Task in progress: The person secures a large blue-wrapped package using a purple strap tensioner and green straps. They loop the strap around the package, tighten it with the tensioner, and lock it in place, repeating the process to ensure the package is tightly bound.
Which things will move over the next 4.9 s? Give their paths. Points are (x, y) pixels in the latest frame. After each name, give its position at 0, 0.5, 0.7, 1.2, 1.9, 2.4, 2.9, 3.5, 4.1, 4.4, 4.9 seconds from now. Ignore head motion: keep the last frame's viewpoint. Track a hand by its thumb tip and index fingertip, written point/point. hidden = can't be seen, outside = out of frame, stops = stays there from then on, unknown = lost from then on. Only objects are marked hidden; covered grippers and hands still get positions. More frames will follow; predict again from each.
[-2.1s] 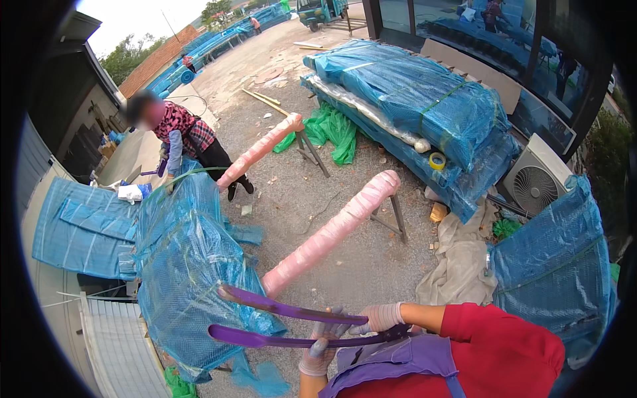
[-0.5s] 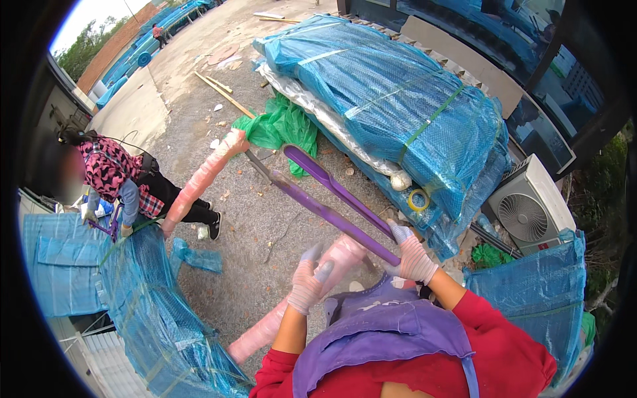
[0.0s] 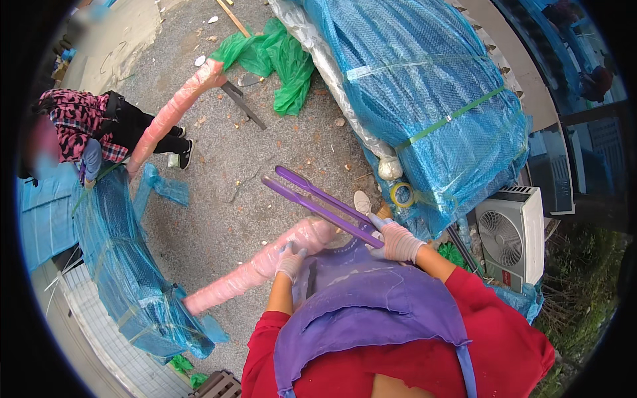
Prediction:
purple long-handled strap crimper: (343, 215) (369, 206) (363, 179) (348, 113) (194, 114) (140, 191) (101, 221) (104, 253) (133, 202) (170, 149) (229, 101)
left hand: (306, 250)/(288, 241) (312, 254)/(292, 245) (309, 263)/(309, 259) (301, 246)/(304, 249) (208, 138)/(209, 130) (157, 171)/(164, 168) (124, 236)/(128, 233) (109, 249)/(118, 243) (143, 219)/(149, 216) (160, 187)/(165, 186) (188, 123)/(191, 125)
right hand: (373, 254)/(373, 214) (407, 227)/(395, 195) (407, 215)/(400, 178) (370, 157)/(368, 128) (231, 106)/(217, 95) (159, 165)/(144, 164) (109, 220)/(101, 212) (111, 243)/(106, 240) (150, 202)/(141, 188) (187, 158)/(186, 142) (243, 120)/(253, 100)

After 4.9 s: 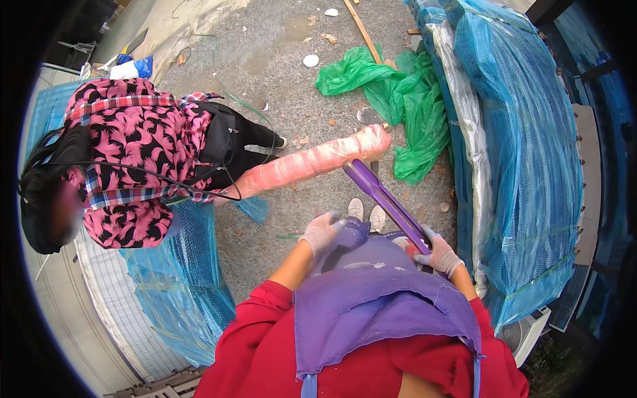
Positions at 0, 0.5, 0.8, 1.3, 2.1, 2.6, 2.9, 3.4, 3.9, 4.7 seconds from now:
purple long-handled strap crimper: (396, 213) (446, 179) (445, 159) (475, 111) (444, 73) (370, 11) (310, 12) (240, 26) (163, 71) (114, 163)
left hand: (345, 223)/(339, 215) (365, 181)/(356, 170) (378, 170)/(364, 161) (388, 154)/(369, 154) (344, 116)/(342, 121) (275, 62)/(277, 68) (266, 88)/(272, 94) (207, 74)/(207, 76) (185, 111)/(188, 114) (137, 159)/(143, 162)
right hand: (416, 259)/(423, 227) (436, 223)/(449, 198) (450, 203)/(457, 181) (488, 140)/(486, 129) (458, 104)/(459, 93) (385, 26)/(385, 19) (322, 17)/(320, 13) (253, 16)/(252, 18) (176, 59)/(172, 63) (116, 143)/(114, 155)

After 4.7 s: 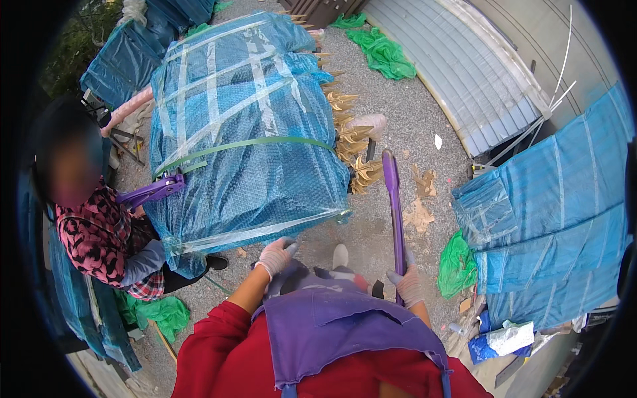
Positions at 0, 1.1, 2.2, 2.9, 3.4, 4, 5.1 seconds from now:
purple long-handled strap crimper: (398, 234) (246, 96) (271, 113) stops
green packing strap: (249, 142) (249, 142) (231, 159) (291, 137) (308, 160) (294, 168) (255, 152)
left hand: (296, 247)/(294, 243) (223, 283)/(231, 284) (196, 247)/(193, 245) (278, 146)/(280, 125) (294, 161)/(287, 163) (277, 169)/(270, 177) (261, 169)/(252, 155)
right hand: (388, 276)/(405, 249) (271, 117)/(265, 87) (287, 151)/(286, 147) (324, 192)/(326, 173) (371, 210)/(368, 208) (392, 178)/(391, 175) (327, 172)/(321, 150)

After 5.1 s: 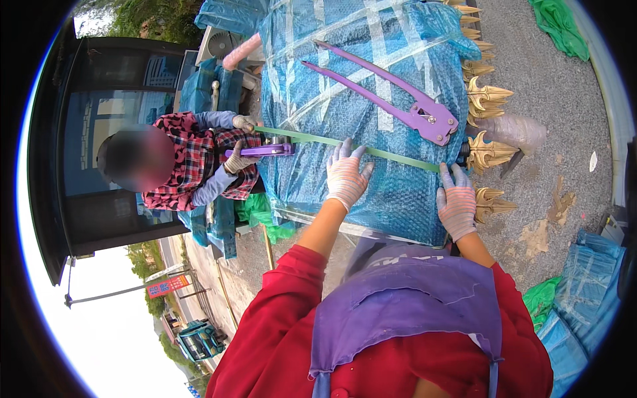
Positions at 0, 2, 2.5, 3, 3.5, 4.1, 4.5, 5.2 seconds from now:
green packing strap: (363, 150) (393, 158) (364, 151) (352, 144) (362, 158) (399, 178) (388, 187) (381, 169)
left hand: (370, 165)/(364, 147) (398, 177)/(403, 160) (393, 190)/(392, 173) (370, 190)/(366, 181) (361, 200)/(359, 192) (396, 182)/(390, 182) (370, 191)/(365, 191) (383, 172)/(384, 166)
right hand: (443, 192)/(445, 164) (431, 188)/(436, 164) (437, 182)/(439, 163) (441, 176)/(442, 161) (437, 177)/(442, 167) (430, 190)/(433, 180) (512, 220)/(517, 212) (516, 211)/(520, 203)

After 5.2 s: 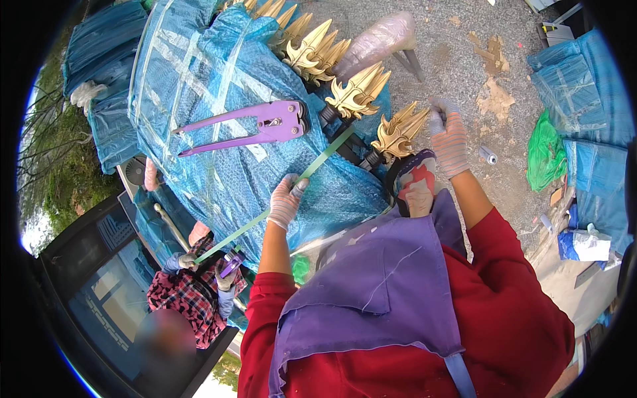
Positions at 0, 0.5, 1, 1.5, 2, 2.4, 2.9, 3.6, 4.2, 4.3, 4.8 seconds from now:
green packing strap: (297, 182) (303, 183) (307, 179) (304, 172) (309, 168) (308, 172) (320, 176) (282, 216) (275, 211) (273, 211) (269, 204)
left hand: (302, 183)/(299, 177) (317, 182)/(313, 181) (301, 184)/(302, 193) (302, 180)/(301, 177) (307, 173)/(308, 183) (308, 176)/(309, 183) (319, 177)/(320, 190) (320, 181)/(317, 188) (293, 200)/(292, 198) (291, 203)/(290, 200) (280, 211)/(275, 206)
right hand: (435, 113)/(433, 103) (357, 202)/(346, 184) (367, 226)/(362, 217) (396, 172)/(395, 162) (387, 194)/(386, 174) (386, 201)/(389, 181) (395, 190)/(402, 185) (341, 163)/(335, 155) (346, 140)/(345, 135) (345, 140)/(347, 133) (348, 132)/(351, 125)

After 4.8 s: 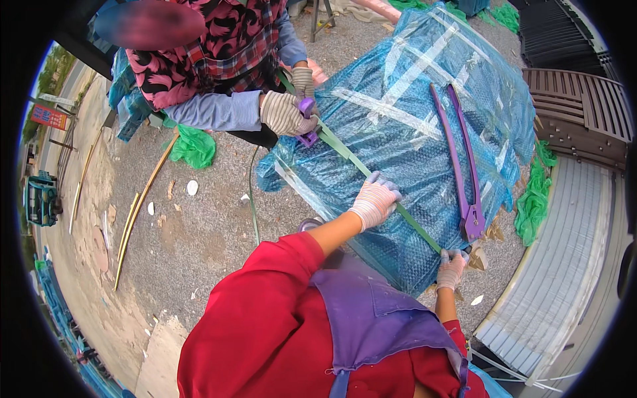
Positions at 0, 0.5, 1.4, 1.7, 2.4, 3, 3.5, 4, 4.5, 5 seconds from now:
green packing strap: (368, 175) (375, 180) (384, 182) (384, 179) (380, 183) stops
left hand: (394, 207)/(398, 202) (351, 205)/(355, 193) (353, 162)/(353, 162) (341, 153)/(344, 154) stops

